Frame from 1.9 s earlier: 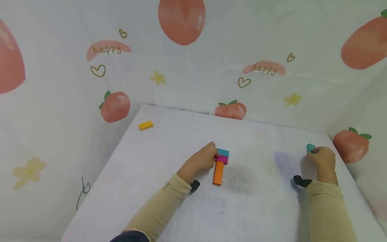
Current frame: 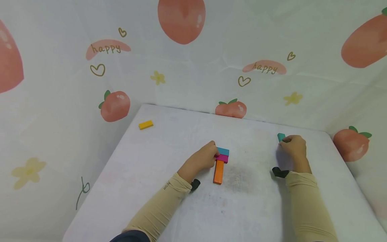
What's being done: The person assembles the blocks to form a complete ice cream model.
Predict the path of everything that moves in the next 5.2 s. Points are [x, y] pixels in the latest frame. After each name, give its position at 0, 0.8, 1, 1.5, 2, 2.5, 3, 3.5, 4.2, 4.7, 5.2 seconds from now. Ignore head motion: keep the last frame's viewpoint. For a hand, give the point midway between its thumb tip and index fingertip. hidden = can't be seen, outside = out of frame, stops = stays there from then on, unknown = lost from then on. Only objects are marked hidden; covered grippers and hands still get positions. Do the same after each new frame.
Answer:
teal rectangular block: [281, 138] [260, 134] [256, 134] [247, 134] [240, 135] [232, 137] [226, 141] [223, 144] stops
right hand: [284, 141] [262, 138] [258, 138] [248, 137] [242, 138] [235, 141] [229, 145] [227, 147] [226, 148] [223, 152] [223, 155]

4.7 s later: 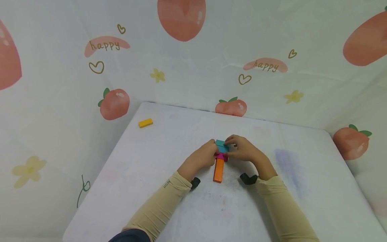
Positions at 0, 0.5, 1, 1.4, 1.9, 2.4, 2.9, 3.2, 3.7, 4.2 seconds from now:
yellow rectangular block: [146, 123] [146, 123] [146, 123] [146, 123] [146, 123] [148, 123] [148, 123] [148, 123] [148, 123] [155, 123]
left hand: [215, 158] [215, 159] [215, 158] [199, 146] [168, 132] [145, 123] [141, 125] [140, 126] [141, 126] [148, 125]

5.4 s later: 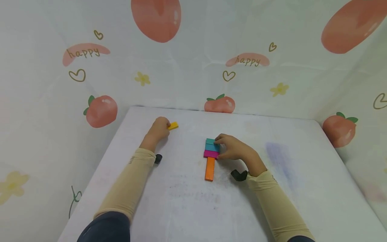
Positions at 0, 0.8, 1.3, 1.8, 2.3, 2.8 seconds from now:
yellow rectangular block: [172, 126] [194, 129] [205, 133] [211, 135] stops
left hand: [166, 129] [189, 131] [200, 134] [205, 135] [208, 137] [209, 138]

